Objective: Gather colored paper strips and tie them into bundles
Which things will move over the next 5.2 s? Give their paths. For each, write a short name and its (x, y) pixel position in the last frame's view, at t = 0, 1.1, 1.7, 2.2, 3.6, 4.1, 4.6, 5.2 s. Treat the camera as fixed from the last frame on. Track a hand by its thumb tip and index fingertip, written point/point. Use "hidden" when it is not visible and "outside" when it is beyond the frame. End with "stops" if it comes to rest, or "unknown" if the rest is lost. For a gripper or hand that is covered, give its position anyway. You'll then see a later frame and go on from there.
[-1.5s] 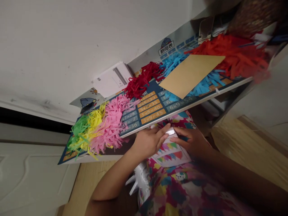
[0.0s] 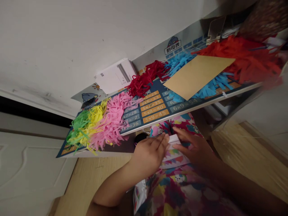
white packet with tassel garland picture: (173, 152) (168, 148) (166, 146) (165, 148) (146, 199) (146, 199) (146, 199) (166, 146)
tan paper sheet: (197, 75) (197, 75) (192, 73) (189, 72) (160, 124) (163, 129) (162, 92) (154, 87)
left hand: (169, 148)/(172, 137) (149, 131)/(151, 129) (144, 130)/(144, 126) (145, 132)/(146, 128) (122, 127)/(136, 121) (128, 122)/(142, 117) (102, 72)/(115, 78) (153, 111)/(152, 107)
right hand: (174, 144)/(169, 133) (173, 125)/(172, 124) unknown

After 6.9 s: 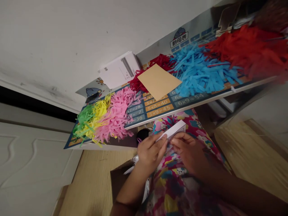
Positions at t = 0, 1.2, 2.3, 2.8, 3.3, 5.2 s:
white packet with tassel garland picture: (170, 139) (169, 140) (171, 147) (173, 148) outside hidden
tan paper sheet: (158, 82) (158, 82) (158, 82) (158, 82) hidden (169, 27)
left hand: (165, 143)/(169, 137) (163, 145)/(170, 138) (161, 147)/(161, 136) (162, 151)/(157, 141) (108, 198)/(105, 205) unknown
right hand: (172, 140)/(174, 142) (172, 135)/(172, 139) (173, 141)/(173, 136) (173, 146)/(173, 141) (170, 149)/(170, 145) (174, 29)/(176, 30)

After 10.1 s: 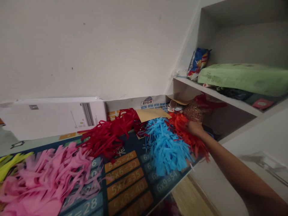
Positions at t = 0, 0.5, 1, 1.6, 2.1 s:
orange fringed paper strips: (188, 133) (192, 128) (196, 126) (205, 127) (224, 150)
right hand: (183, 128)/(186, 127) (202, 109)/(203, 111) (210, 110)/(209, 112) (226, 106)/(223, 108) (213, 123)/(208, 120)

